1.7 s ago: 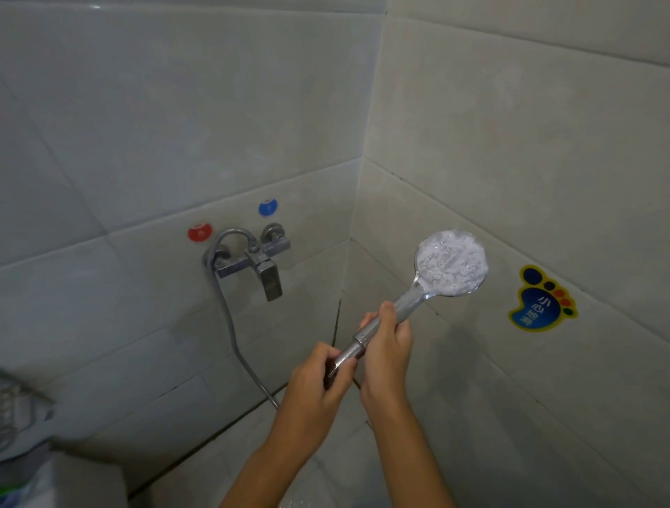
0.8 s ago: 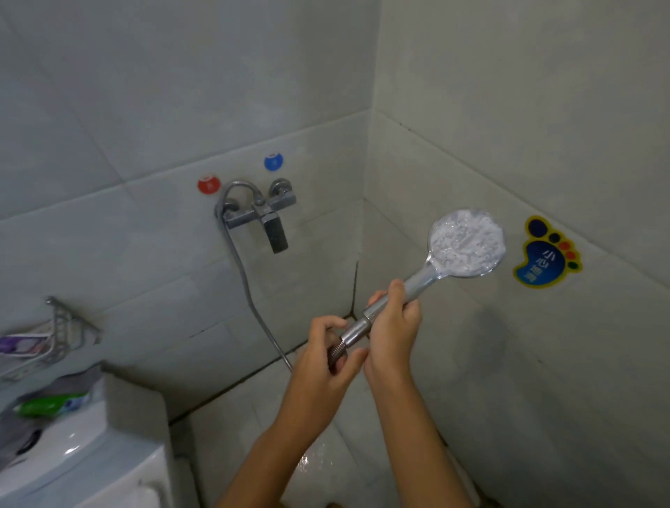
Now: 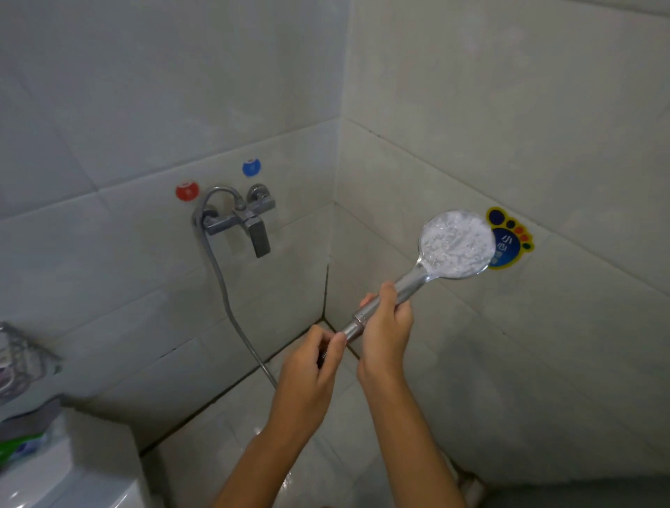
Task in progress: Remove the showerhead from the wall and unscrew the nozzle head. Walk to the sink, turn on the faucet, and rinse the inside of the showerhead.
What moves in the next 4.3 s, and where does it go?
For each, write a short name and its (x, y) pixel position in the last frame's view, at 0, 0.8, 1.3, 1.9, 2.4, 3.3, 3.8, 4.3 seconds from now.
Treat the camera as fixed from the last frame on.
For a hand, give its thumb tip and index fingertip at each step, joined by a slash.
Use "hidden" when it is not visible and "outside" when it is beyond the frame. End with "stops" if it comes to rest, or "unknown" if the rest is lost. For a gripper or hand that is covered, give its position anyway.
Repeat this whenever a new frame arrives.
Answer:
chrome handheld showerhead: (448, 253) (454, 282) (475, 271) (469, 265) (478, 267) (392, 356) (352, 395) (342, 419)
flexible metal shower hose: (228, 309) (216, 321) (232, 313) (234, 320) (238, 317) (239, 310) (257, 353) (262, 391)
left hand: (345, 339)/(346, 352) (348, 375)/(342, 375) (369, 363)/(368, 366) (370, 361)/(366, 371) (365, 353)/(368, 369) (326, 387)/(327, 397) (314, 422)/(313, 425) (311, 442)/(308, 443)
right hand: (388, 283)/(375, 290) (388, 312)/(375, 321) (409, 301)/(396, 309) (406, 297)/(394, 305) (416, 296)/(401, 302) (378, 379)/(371, 391) (355, 424)/(352, 428) (342, 443)/(340, 447)

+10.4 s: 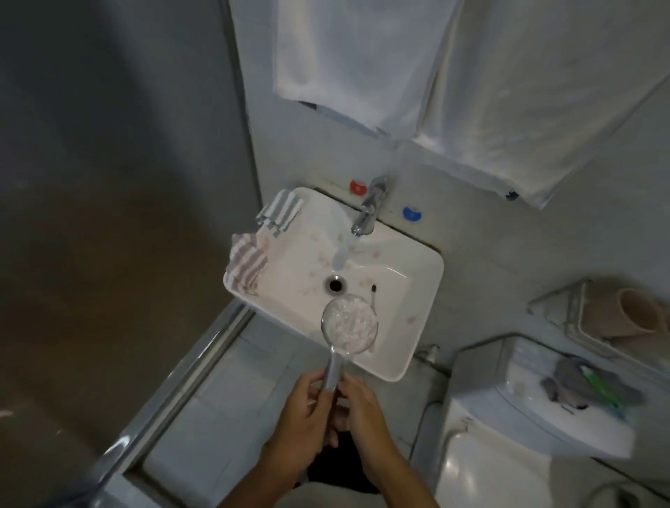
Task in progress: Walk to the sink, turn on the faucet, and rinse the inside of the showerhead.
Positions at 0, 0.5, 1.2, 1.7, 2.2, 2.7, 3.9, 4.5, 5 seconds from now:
chrome handheld showerhead: (347, 332) (324, 263) (334, 248) (335, 241) (340, 244) (341, 241) (345, 251) (355, 252) (352, 247)
white toothbrush: (374, 299) (374, 299) (374, 299) (374, 299) (374, 299) (374, 299) (385, 296) (367, 261) (350, 262)
left hand: (334, 386)/(339, 378) (316, 301)/(318, 316) (311, 268)/(309, 279) (310, 260)/(307, 268) (314, 262)/(313, 270) (319, 259)/(313, 266) (318, 264)/(313, 269) (327, 266)/(321, 271) (324, 264)/(319, 269)
right hand: (337, 380)/(317, 389) (382, 276)/(368, 274) (376, 189)/(363, 195) (375, 189)/(367, 192) (376, 187)/(367, 189) (408, 232)/(385, 234) (383, 310)/(381, 315) (373, 266)/(373, 279) (361, 267)/(361, 282)

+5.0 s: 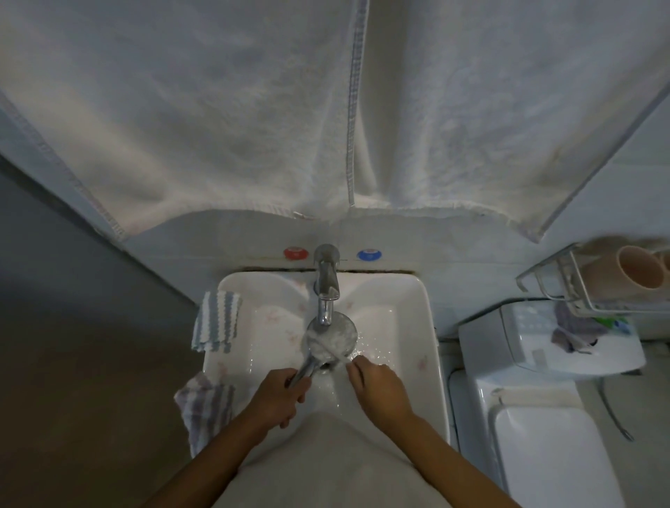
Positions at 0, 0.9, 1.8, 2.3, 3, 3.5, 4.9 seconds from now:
chrome handheld showerhead: (328, 340) (327, 333) (329, 322) (326, 325) (321, 341) (318, 349) (308, 344)
white toothbrush: (333, 353) (346, 344) (351, 343) (343, 355) (350, 348) (351, 344) (343, 350)
left hand: (308, 381)/(306, 394) (308, 371)/(304, 387) (311, 355)/(306, 373) (308, 360)/(305, 376) (300, 380)/(295, 396) (295, 388)/(293, 404) (290, 385)/(286, 403)
right hand: (351, 360)/(357, 371) (361, 357)/(365, 368) (366, 357)/(370, 370) (359, 364)/(364, 377) (364, 361)/(368, 376) (364, 356)/(369, 369) (359, 363)/(364, 379)

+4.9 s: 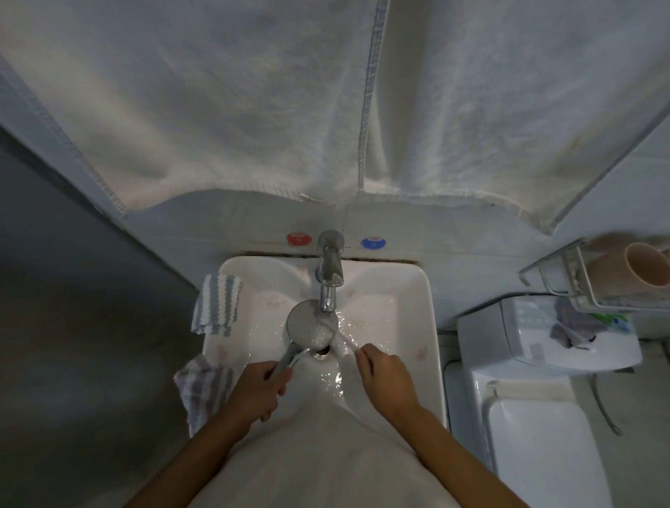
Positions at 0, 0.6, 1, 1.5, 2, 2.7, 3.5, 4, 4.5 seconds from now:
chrome handheld showerhead: (309, 330) (304, 321) (302, 320) (304, 320) (305, 321) (313, 321) (328, 328) (329, 336) (322, 334)
white toothbrush: (343, 337) (332, 345) (343, 335) (339, 341) (335, 343) (345, 334) (347, 332) (350, 332) (336, 341)
left hand: (290, 370)/(286, 387) (288, 364)/(285, 382) (288, 362)/(288, 376) (294, 358)/(295, 370) (295, 359)/(297, 368) (297, 361)/(297, 374) (305, 366)/(301, 382) (304, 374)/(299, 389) (299, 372)/(295, 389)

